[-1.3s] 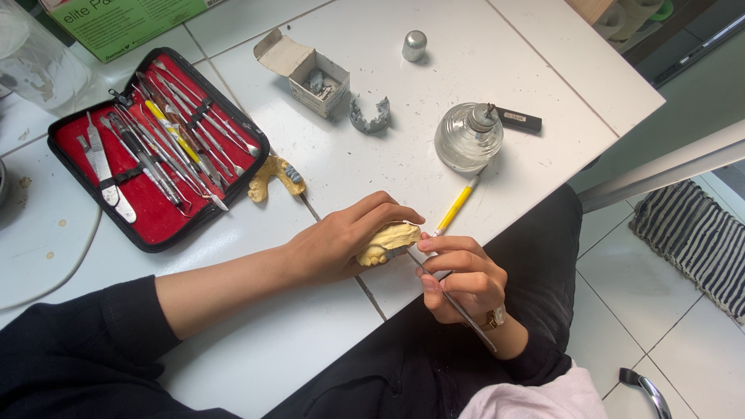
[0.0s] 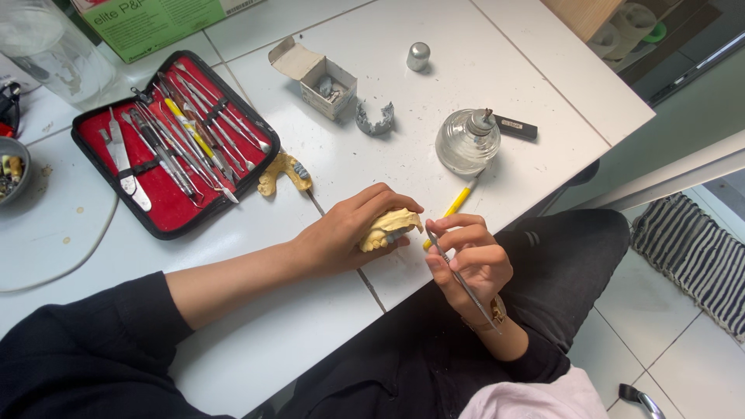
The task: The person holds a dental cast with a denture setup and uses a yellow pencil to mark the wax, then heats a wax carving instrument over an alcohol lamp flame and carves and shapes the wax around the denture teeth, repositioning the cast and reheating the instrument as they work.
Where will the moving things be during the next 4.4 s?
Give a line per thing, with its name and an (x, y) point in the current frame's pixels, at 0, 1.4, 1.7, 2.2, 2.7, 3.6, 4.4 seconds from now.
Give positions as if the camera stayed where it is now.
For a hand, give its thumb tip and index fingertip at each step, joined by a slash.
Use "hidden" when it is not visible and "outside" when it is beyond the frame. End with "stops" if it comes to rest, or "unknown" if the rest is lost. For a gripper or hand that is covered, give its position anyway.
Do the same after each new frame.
yellow dental cast with wax denture setup: (390, 229) (382, 212) (382, 214) (383, 210) (384, 208) (373, 199) (364, 185)
metal wax carving instrument: (462, 283) (535, 160) (533, 154) stops
left hand: (405, 248)/(417, 210) (403, 232)/(408, 200) (401, 232)/(406, 199) (401, 229)/(408, 196) (401, 227)/(409, 194) (394, 215)/(398, 178) (380, 190)/(386, 166)
right hand: (429, 253)/(456, 253) (517, 142)/(530, 140) (521, 135)/(530, 138) (542, 122)/(533, 133) (542, 122)/(533, 135) (543, 123)/(533, 135) (537, 129)/(536, 133)

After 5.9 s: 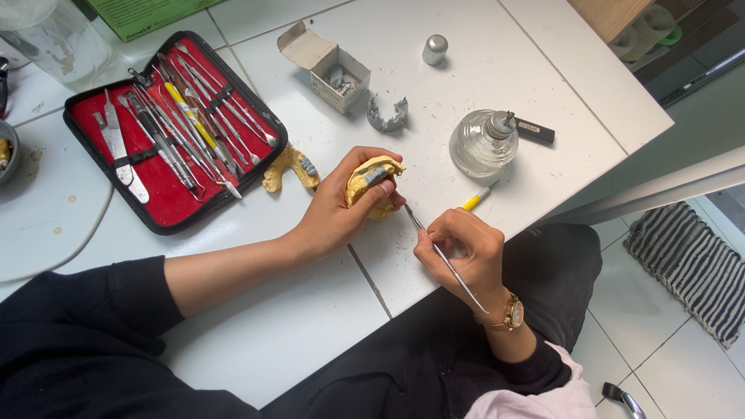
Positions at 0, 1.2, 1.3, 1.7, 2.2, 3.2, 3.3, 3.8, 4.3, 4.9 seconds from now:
yellow dental cast with wax denture setup: (372, 184) (368, 180) (369, 179) (369, 182) (370, 182) (376, 187) (375, 189) (384, 206) (406, 245) (404, 236)
metal wax carving instrument: (443, 257) (477, 269) (477, 274) (470, 279) (468, 287) (478, 275) (478, 274) (565, 188) (546, 183) (540, 179)
left hand: (390, 185)/(398, 164) (381, 179)/(391, 158) (383, 179)/(391, 158) (384, 181)/(394, 160) (385, 183)/(395, 162) (389, 193)/(398, 167) (391, 192)/(399, 169) (403, 216)/(412, 188) (411, 272)/(433, 223) (415, 265)/(435, 208)
right hand: (421, 232)/(435, 241) (447, 251)/(468, 258) (449, 261)/(468, 264) (443, 262)/(461, 268) (437, 278)/(457, 279) (452, 268)/(468, 267) (454, 260)/(471, 263) (554, 160)/(572, 171) (532, 155)/(552, 162) (525, 154)/(548, 157)

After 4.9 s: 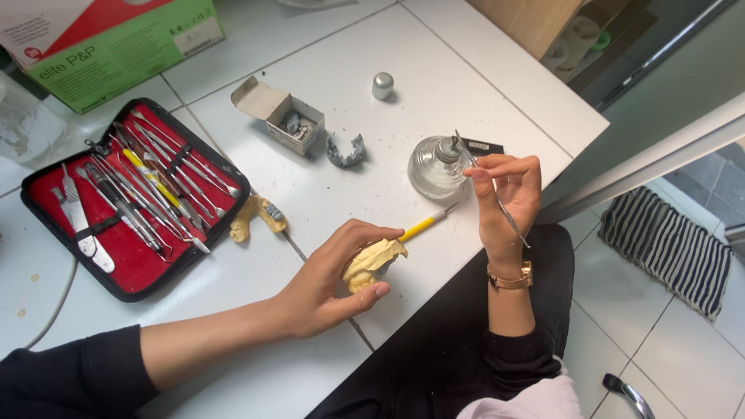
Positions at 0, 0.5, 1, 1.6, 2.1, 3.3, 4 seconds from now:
yellow dental cast with wax denture setup: (372, 263) (366, 236) (367, 233) (376, 262) (376, 243) (294, 222) (349, 310)
metal wax carving instrument: (492, 191) (457, 247) (463, 239) (482, 292) (489, 257) (533, 237) (528, 207)
left hand: (387, 290)/(399, 232) (380, 257)/(384, 206) (381, 256)/(385, 200) (392, 297)/(403, 233) (390, 271)/(396, 214) (305, 272)/(256, 164) (357, 347)/(349, 315)
right hand: (476, 170)/(497, 171) (432, 241)/(452, 234) (449, 242)/(445, 229) (448, 275)/(473, 268) (464, 243)/(480, 241) (502, 216)/(517, 223) (502, 191)/(519, 184)

